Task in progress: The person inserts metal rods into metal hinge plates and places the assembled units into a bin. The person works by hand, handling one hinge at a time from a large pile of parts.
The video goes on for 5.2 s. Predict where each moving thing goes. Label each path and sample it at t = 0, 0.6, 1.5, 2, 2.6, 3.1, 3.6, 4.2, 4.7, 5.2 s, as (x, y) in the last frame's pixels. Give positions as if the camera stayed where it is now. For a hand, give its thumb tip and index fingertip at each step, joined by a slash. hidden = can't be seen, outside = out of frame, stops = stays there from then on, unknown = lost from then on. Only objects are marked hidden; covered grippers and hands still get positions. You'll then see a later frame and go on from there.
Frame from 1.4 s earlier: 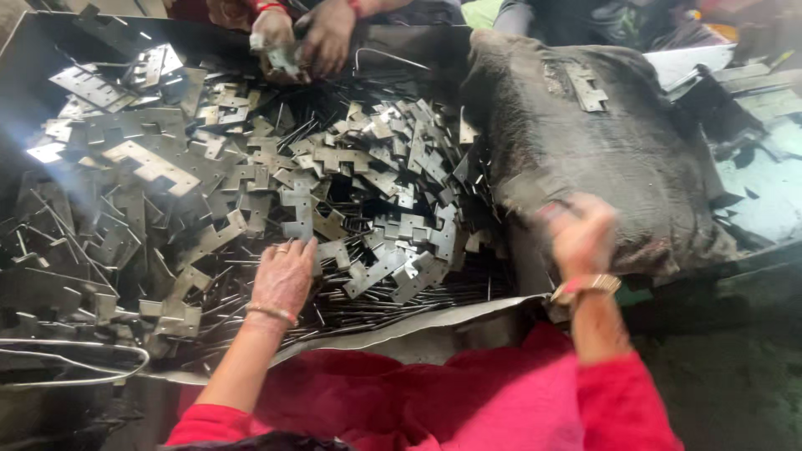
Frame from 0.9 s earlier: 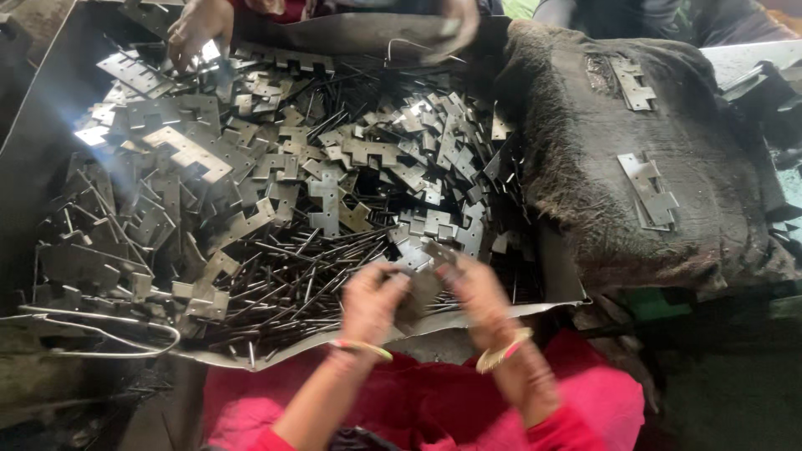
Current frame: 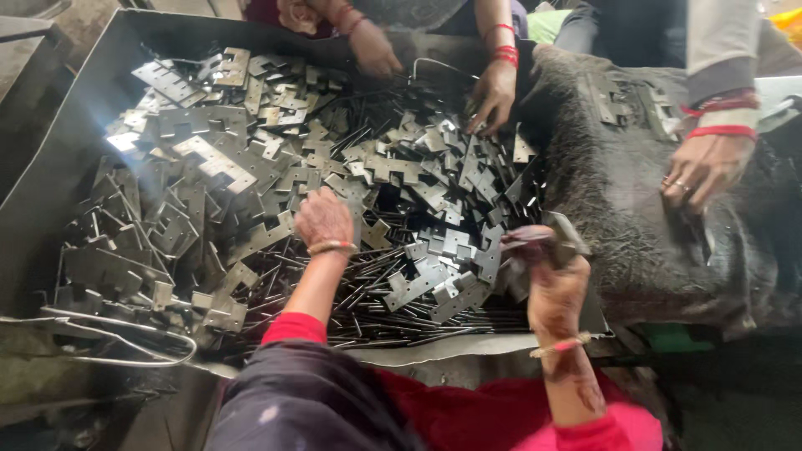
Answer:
notched steel hinge plate: (551, 241) (430, 323) (400, 329) (601, 206) (675, 212) (675, 212) (675, 212) (675, 212) hidden hidden
notched steel hinge plate: (347, 207) (342, 267) (397, 319) (601, 205) (675, 212) (675, 212) (675, 212) (675, 212) hidden hidden
steel hinge plates with rod: hidden hidden hidden hidden (451, 302) (356, 260) (519, 277) (401, 317) (404, 315) (661, 189)
left hand: (342, 198)/(328, 197) (325, 274)/(326, 265) (381, 323)/(387, 305) (304, 215)/(302, 202) (421, 332)/(411, 315) (336, 300)/(338, 291) (366, 199)/(362, 198) (388, 328)/(375, 312) (385, 309)/(385, 277) (312, 233)/(281, 211)
right hand: (530, 243)/(521, 234) (427, 292)/(425, 282) (414, 316)/(427, 284) (617, 231)/(632, 236) (447, 286)/(429, 275) (379, 252)/(379, 255) (508, 274)/(497, 272) (415, 295)/(384, 291) (424, 332)/(421, 296) (673, 200)/(709, 198)

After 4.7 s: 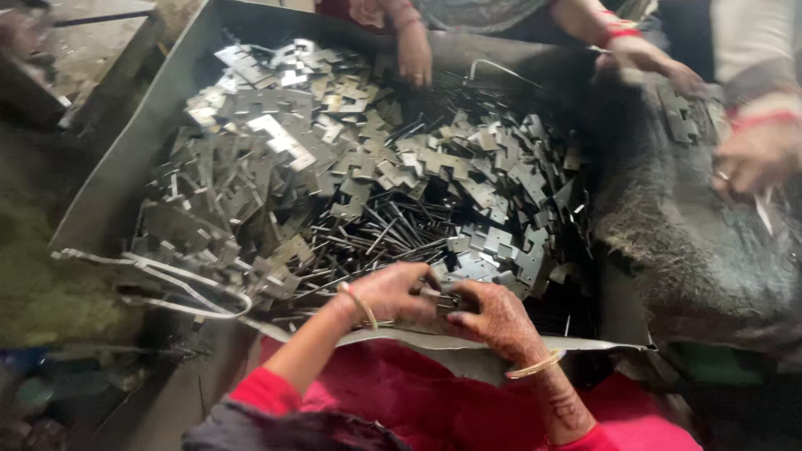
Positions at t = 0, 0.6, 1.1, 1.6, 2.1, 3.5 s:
steel hinge plates with rod: (442, 299) (699, 215) (728, 240) (728, 240) hidden hidden
notched steel hinge plate: hidden (350, 196) (373, 211) (554, 255) (450, 273) (490, 300)
left hand: (422, 295)/(424, 267) (356, 222)/(332, 198) (384, 226)/(358, 203) (416, 319)/(401, 290) (414, 294)/(404, 284) (494, 273)/(489, 259)
right hand: (455, 322)/(455, 289) (709, 227)/(746, 229) (435, 287)/(425, 280) (534, 261)/(538, 247) (474, 279)/(471, 273) (522, 289)/(479, 274)

